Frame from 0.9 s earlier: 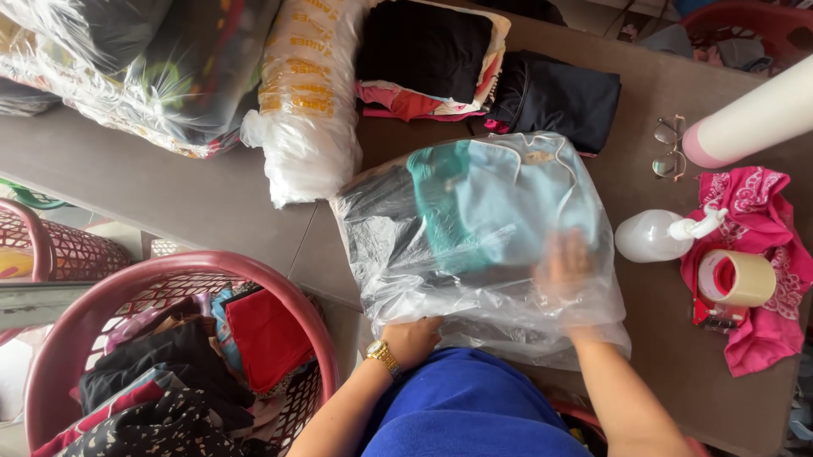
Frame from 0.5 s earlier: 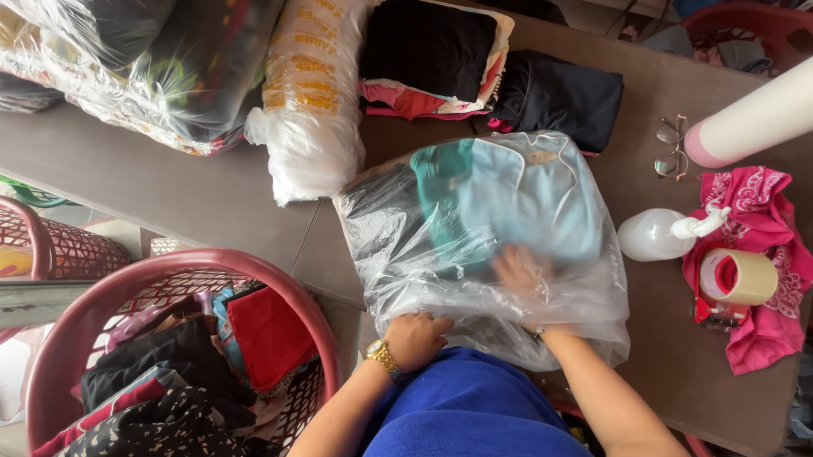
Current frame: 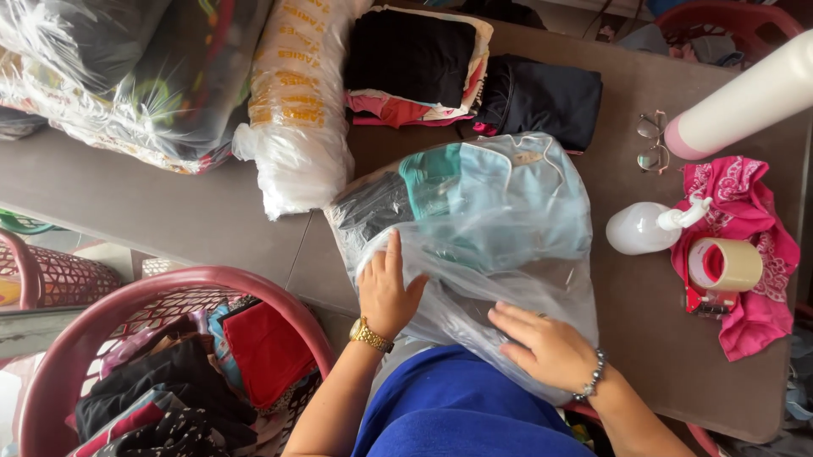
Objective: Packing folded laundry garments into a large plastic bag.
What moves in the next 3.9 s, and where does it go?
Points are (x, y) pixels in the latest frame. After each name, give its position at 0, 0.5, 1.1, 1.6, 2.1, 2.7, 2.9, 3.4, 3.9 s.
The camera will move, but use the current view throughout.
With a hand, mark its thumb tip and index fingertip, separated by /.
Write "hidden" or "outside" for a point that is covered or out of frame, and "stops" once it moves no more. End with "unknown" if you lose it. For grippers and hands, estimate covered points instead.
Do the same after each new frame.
clear plastic bag of folded clothes: (467, 251) (466, 258) (469, 256) (465, 250) (479, 251) (476, 251) (474, 252) (489, 250) (477, 252)
left hand: (423, 277)/(394, 233) (408, 293)/(411, 252) (427, 265)/(427, 232) (457, 228)/(444, 204) (495, 235)/(477, 193) (485, 239)/(468, 200) (484, 236)/(468, 199) (499, 250)/(480, 209) (511, 258)/(492, 214)
right hand: (507, 345)/(494, 313) (515, 276)/(528, 226) (477, 259)/(490, 220) (508, 212)/(517, 175) (506, 202)/(524, 168) (526, 209)/(539, 166) (552, 254)/(561, 210) (563, 252)/(563, 229) (573, 128)/(602, 126)

